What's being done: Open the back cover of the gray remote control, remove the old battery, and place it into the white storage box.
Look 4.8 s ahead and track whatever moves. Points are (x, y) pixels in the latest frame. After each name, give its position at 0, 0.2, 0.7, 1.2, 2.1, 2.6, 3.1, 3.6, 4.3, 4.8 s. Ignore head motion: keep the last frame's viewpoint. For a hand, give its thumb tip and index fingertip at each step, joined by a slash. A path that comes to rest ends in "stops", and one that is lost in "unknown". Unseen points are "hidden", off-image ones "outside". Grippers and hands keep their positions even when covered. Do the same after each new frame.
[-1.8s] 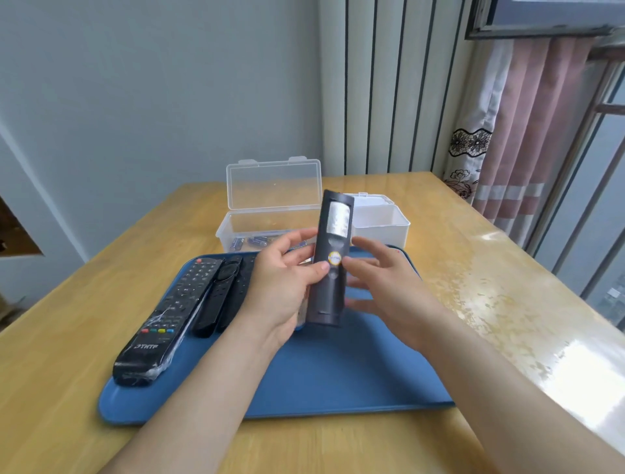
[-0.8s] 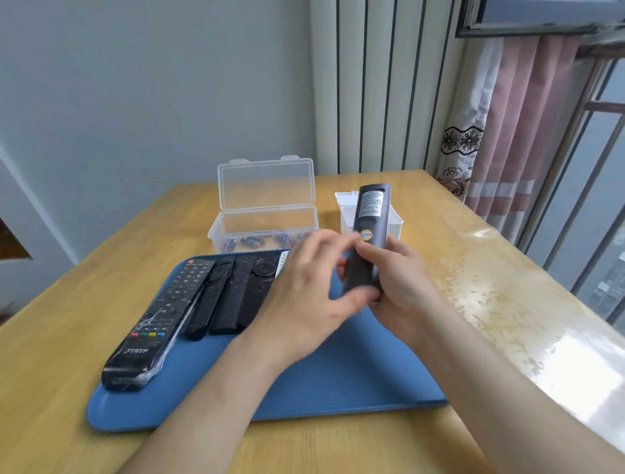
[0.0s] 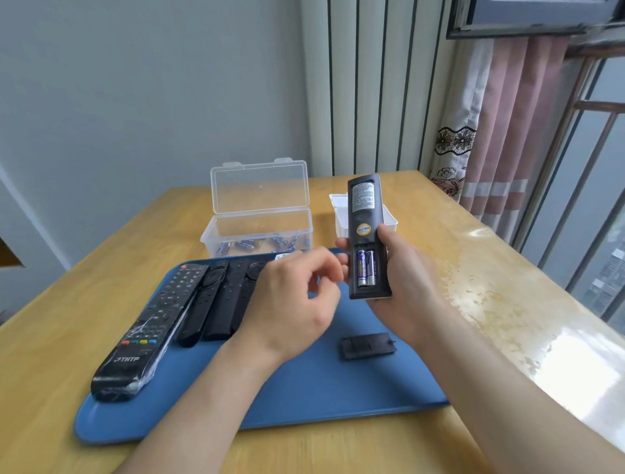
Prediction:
gray remote control: (367, 237) (354, 239) (351, 242) (356, 245) (344, 247) (341, 250) (335, 259) (353, 245) (400, 218) (393, 198)
purple battery: (361, 268) (350, 275) (349, 279) (353, 281) hidden hidden hidden (307, 267) (352, 219) hidden
purple battery: (372, 268) (360, 275) (358, 279) (362, 278) (351, 283) (343, 285) (334, 287) (345, 281) (374, 234) (364, 209)
left hand: (328, 279)/(339, 282) (347, 286)/(349, 265) (347, 294)/(358, 254) (346, 282)/(354, 260) (333, 284)/(336, 269) (339, 293)/(345, 275) (333, 291)/(341, 262) (349, 272)/(336, 267) (368, 218)/(374, 207) (360, 197)/(380, 190)
right hand: (374, 228)/(349, 232) (360, 230)/(341, 244) (355, 238)/(341, 238) (363, 238)/(340, 246) (350, 248)/(335, 252) (344, 255)/(352, 271) (340, 252)/(326, 270) (359, 235)/(340, 245) (370, 216)/(374, 213) (382, 196)/(382, 192)

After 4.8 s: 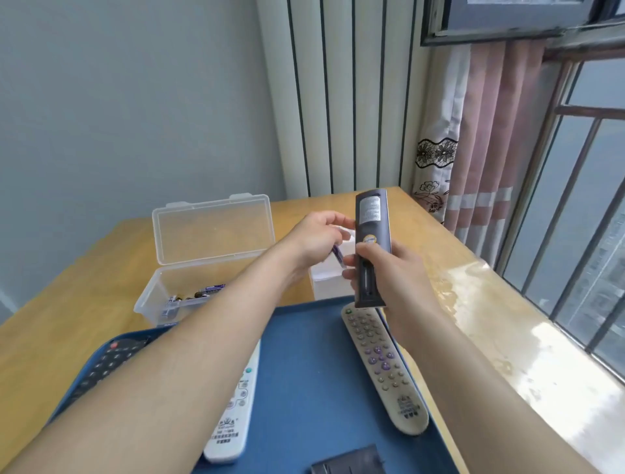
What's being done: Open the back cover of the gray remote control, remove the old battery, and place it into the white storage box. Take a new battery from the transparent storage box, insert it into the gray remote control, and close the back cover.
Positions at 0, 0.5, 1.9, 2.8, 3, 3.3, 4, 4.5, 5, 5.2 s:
gray remote control: (371, 247) (268, 257) (265, 263) (280, 261) (279, 252) (248, 242) (282, 350) (274, 369) (273, 362) (271, 357)
purple battery: hidden hidden hidden hidden (235, 247) (209, 253) (250, 357) (237, 382) (227, 393) (221, 399)
purple battery: hidden hidden hidden hidden (227, 238) (190, 243) (205, 401) (184, 403) (174, 407) (160, 407)
left hand: (332, 240)/(355, 231) (173, 265)/(202, 269) (207, 307)/(212, 295) (239, 297)/(225, 298) (234, 248)/(238, 250) (206, 255)/(207, 232) (209, 364)/(232, 370) (257, 410)/(244, 350) (257, 415)/(228, 365) (248, 414)/(222, 389)
right hand: (357, 245)/(357, 239) (258, 255)/(265, 263) (255, 263)/(271, 278) (272, 254)/(271, 265) (257, 251)/(264, 253) (205, 266)/(224, 244) (242, 376)/(243, 353) (242, 384)/(235, 373) (243, 369)/(239, 355) (230, 399)/(236, 361)

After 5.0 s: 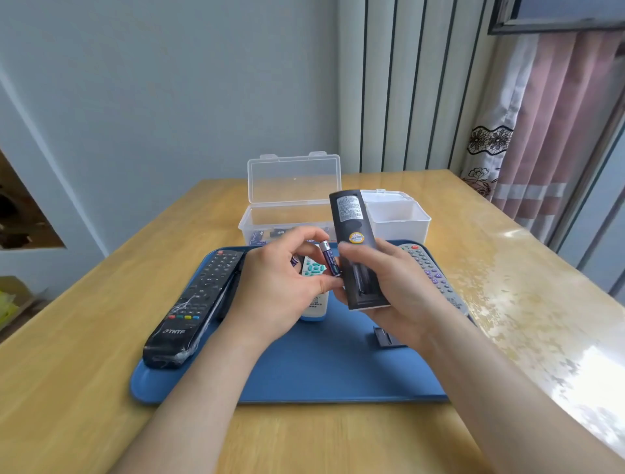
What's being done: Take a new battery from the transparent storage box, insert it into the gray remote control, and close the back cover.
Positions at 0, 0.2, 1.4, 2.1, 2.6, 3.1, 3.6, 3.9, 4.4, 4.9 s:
gray remote control: (357, 248) (357, 243) (380, 227) (364, 228) (341, 237) (381, 240) (375, 243) (372, 241) (366, 232) (371, 231)
purple battery: (329, 258) (326, 260) (378, 261) (365, 274) (361, 281) (379, 265) (374, 279) (376, 271) (372, 271) (379, 267)
purple battery: (295, 261) (288, 258) hidden hidden hidden (317, 268) (340, 259) (335, 249) (358, 255) (371, 262)
left hand: (346, 277)/(333, 237) (341, 274)/(329, 251) (379, 273)/(375, 243) (370, 270)/(374, 250) (362, 257)/(355, 248) (316, 278)/(318, 241) (344, 265)/(357, 253) (341, 252)/(340, 224) (369, 262)/(361, 233) (372, 264)/(374, 240)
right hand: (339, 247)/(331, 244) (330, 262)/(329, 247) (390, 214)/(358, 225) (371, 217)/(345, 230) (336, 263)/(312, 252) (361, 256)/(353, 232) (341, 257)/(347, 243) (365, 231)/(354, 236) (368, 219)/(353, 232) (375, 214)/(357, 226)

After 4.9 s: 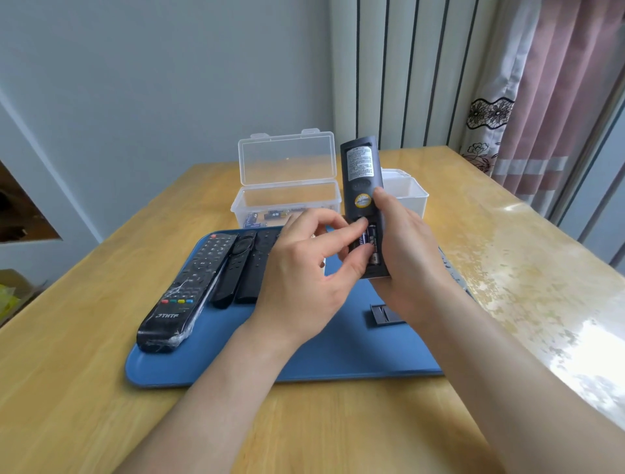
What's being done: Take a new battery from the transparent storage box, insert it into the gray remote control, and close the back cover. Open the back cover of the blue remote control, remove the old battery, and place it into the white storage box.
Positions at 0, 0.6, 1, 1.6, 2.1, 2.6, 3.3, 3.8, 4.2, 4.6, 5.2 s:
gray remote control: (364, 207) (395, 198) (401, 190) (391, 209) (378, 208) (381, 207) (367, 210) (379, 224) (392, 263) (395, 257) (387, 238)
dark gray battery cover: (389, 315) (399, 314) (357, 257) (357, 231) (377, 241) (376, 241) (363, 251) hidden hidden hidden hidden
purple battery: (373, 244) (393, 220) (400, 231) (394, 236) hidden hidden hidden hidden hidden hidden hidden
purple battery: (364, 238) (383, 220) (391, 231) (384, 236) hidden hidden hidden hidden hidden hidden hidden
blue remote control with white face: (312, 235) (312, 235) (312, 235) (312, 235) (312, 235) (312, 235) (312, 235) (312, 235) (312, 235) (312, 235) (337, 239)
left hand: (365, 240)/(367, 215) (405, 316)/(393, 294) (349, 265)/(352, 258) (351, 246)/(350, 223) (383, 264)/(373, 246) (384, 265)/(365, 255) (369, 273)/(366, 235) (361, 272)/(364, 264) (402, 277)/(386, 268) (402, 292)/(409, 277) (331, 264)/(321, 259)
right hand: (369, 189)/(350, 202) (371, 234)/(367, 197) (377, 193)/(383, 191) (373, 199)/(369, 203) (397, 184)/(355, 204) (397, 183)/(356, 205) (372, 191)/(341, 205) (386, 240)/(378, 223) (391, 235)/(387, 238) (401, 242)/(390, 249) (357, 262)/(370, 280)

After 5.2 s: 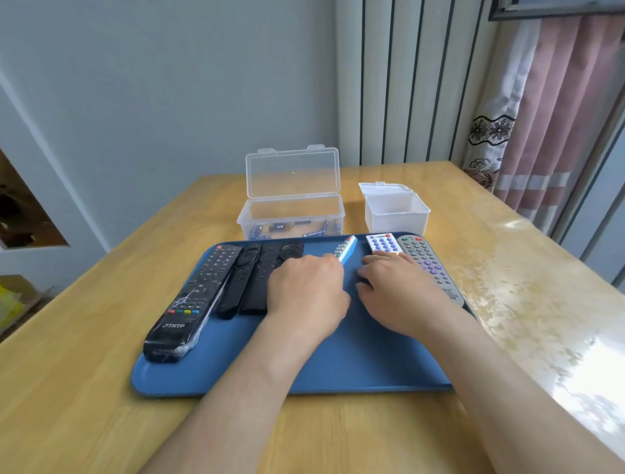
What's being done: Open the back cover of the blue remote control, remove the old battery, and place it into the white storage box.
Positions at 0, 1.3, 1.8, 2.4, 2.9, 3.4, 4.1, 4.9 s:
blue remote control with white face: (341, 254) (379, 227) (394, 221) (362, 228) (362, 225) (352, 230) (363, 226) (340, 282)
blue battery cover: hidden (366, 262) (331, 261) (353, 350) stops
dark purple battery: hidden hidden (380, 241) (360, 250) (360, 248) (355, 254) (340, 238) hidden
dark purple battery: hidden hidden (389, 243) (367, 249) (368, 247) (362, 253) (369, 247) (350, 247)
left hand: (334, 277)/(325, 272) (363, 260)/(368, 218) (342, 245)/(353, 237) (355, 261)/(355, 238) (359, 257)/(357, 233) (344, 233)/(347, 227) (360, 240)/(353, 227) (340, 222)/(324, 261)
right hand: (361, 275)/(373, 293) (371, 251)/(343, 228) (381, 223)/(370, 221) (380, 205)/(334, 232) (374, 201)/(334, 224) (368, 204)/(332, 236) (374, 208)/(333, 228) (359, 234)/(360, 239)

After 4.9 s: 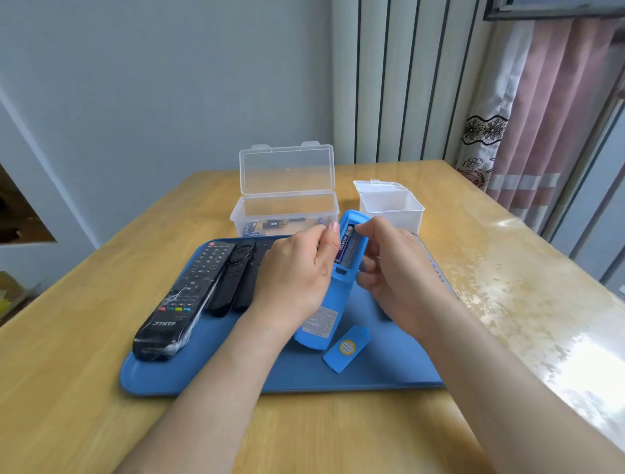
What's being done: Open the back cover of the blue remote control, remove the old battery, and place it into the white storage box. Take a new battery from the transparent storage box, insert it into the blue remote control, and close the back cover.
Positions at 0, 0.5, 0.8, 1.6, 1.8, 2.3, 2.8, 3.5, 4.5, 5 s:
blue remote control with white face: (334, 280) (338, 277) (346, 269) (324, 252) (325, 251) (318, 253) (362, 245) (328, 316) stops
dark purple battery: (345, 244) (348, 244) (340, 241) (319, 232) (320, 232) (308, 237) (352, 237) (333, 240) hidden hidden
left hand: (335, 219)/(318, 258) (338, 222)/(331, 249) (353, 227)/(341, 226) (317, 216)/(326, 222) (320, 216)/(327, 221) (304, 229)/(304, 229) (355, 243)/(364, 228) (326, 210)/(340, 223) (343, 175)/(366, 168) (245, 207)/(265, 210)
right hand: (354, 231)/(355, 236) (343, 233)/(328, 231) (352, 233)/(338, 229) (326, 221)/(309, 200) (325, 224)/(309, 200) (311, 232)/(298, 206) (354, 225)/(343, 220) (338, 234)/(325, 230) (398, 175)/(379, 173) (311, 194)/(300, 201)

